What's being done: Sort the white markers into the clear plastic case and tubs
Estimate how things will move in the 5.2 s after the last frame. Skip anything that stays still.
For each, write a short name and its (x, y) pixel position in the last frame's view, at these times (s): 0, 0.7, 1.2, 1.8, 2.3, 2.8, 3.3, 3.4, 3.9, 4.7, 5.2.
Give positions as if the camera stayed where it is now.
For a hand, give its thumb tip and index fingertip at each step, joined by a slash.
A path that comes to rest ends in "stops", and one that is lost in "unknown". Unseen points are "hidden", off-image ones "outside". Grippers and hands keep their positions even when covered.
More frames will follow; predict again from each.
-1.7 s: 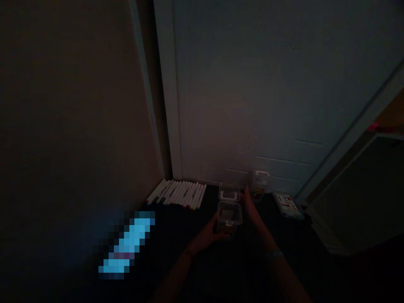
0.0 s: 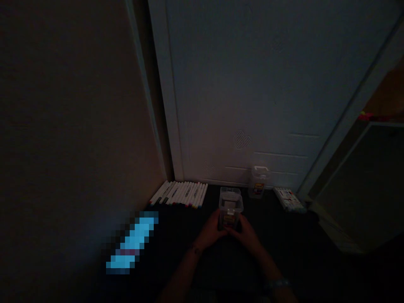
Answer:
clear plastic tub with hinged lid: (230, 210) (230, 211) (230, 211) (229, 212) (229, 211) (229, 210) (229, 210) (229, 210) (229, 210) (231, 210) (233, 199)
left hand: (230, 232)/(228, 212) (230, 232)/(228, 213) (228, 232)/(227, 212) (228, 232)/(227, 211) (229, 230)/(227, 211) (231, 231)/(228, 212) (231, 230)/(227, 211) (231, 230)/(228, 212) (230, 231)/(228, 211) (231, 231)/(227, 211) (231, 229)/(222, 205)
right hand: (229, 229)/(232, 213) (229, 229)/(232, 213) (229, 229)/(231, 214) (229, 229)/(232, 213) (229, 229)/(231, 214) (229, 229)/(231, 213) (229, 229)/(232, 212) (230, 229)/(232, 212) (230, 229)/(232, 212) (230, 228)/(233, 212) (233, 213)/(234, 200)

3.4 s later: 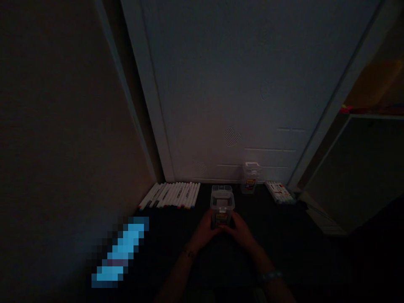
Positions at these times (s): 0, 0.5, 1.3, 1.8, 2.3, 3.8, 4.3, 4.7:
clear plastic tub with hinged lid: (222, 209) (222, 208) (223, 209) (224, 198) (223, 185) stops
white marker with blue ends: (196, 195) (196, 195) (196, 195) (196, 195) (196, 195) (198, 196) (193, 196) (211, 216)
left hand: (224, 228)/(221, 210) (223, 229)/(221, 210) (224, 230)/(220, 210) (224, 227)/(215, 204) (222, 226)/(218, 207) (203, 211)/(207, 205) (182, 204)/(177, 199) (198, 205)/(199, 202)
right hand: (223, 227)/(225, 210) (223, 227)/(225, 210) (223, 227)/(226, 210) (225, 211)/(226, 198) (223, 198)/(225, 187) (236, 202)/(245, 193) (240, 202)/(242, 195) (226, 212)/(225, 205)

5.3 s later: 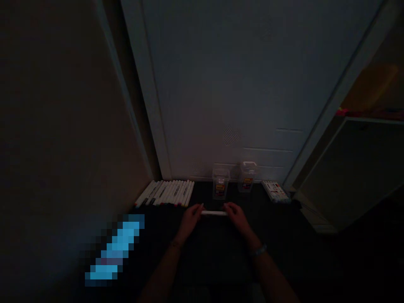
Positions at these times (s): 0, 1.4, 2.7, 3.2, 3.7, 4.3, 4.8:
white marker with blue ends: (214, 213) (212, 204) stops
left hand: (204, 207)/(205, 211) (198, 204)/(200, 204) stops
right hand: (226, 206)/(222, 209) (230, 202)/(226, 202) (229, 204)/(227, 203) stops

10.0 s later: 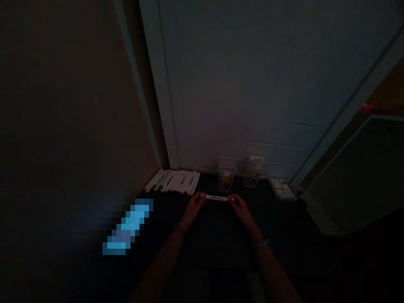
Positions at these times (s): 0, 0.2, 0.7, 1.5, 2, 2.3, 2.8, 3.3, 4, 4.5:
white marker with blue ends: (217, 198) (217, 197) (217, 197) (227, 205) (230, 209) (226, 209) (226, 208) (220, 196) (225, 203) (223, 206)
left hand: (206, 196)/(207, 195) (205, 195)/(207, 195) (205, 195)/(205, 194) (232, 208)/(235, 205) (234, 214)/(236, 208) (231, 212)/(230, 207) (230, 212)/(229, 208) (206, 191)/(207, 194) (218, 207)/(220, 202) (220, 206)/(222, 201)
right hand: (230, 198)/(228, 199) (230, 198)/(228, 198) (229, 199)/(227, 197) (224, 208)/(221, 203) (226, 207)/(222, 206) (224, 208)/(220, 204) (224, 208)/(220, 203) (228, 200)/(227, 196) (226, 204)/(223, 199) (221, 208)/(218, 200)

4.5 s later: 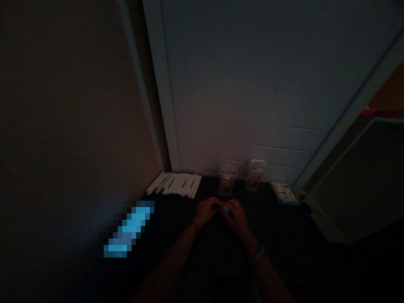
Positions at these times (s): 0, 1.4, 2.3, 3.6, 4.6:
white marker with blue ends: (224, 210) (224, 210) (227, 206) (226, 209) (231, 201)
right hand: (222, 211)/(219, 204) (221, 211)/(217, 204) (223, 209)/(220, 204) (222, 211)/(219, 204) (247, 197)/(242, 196)

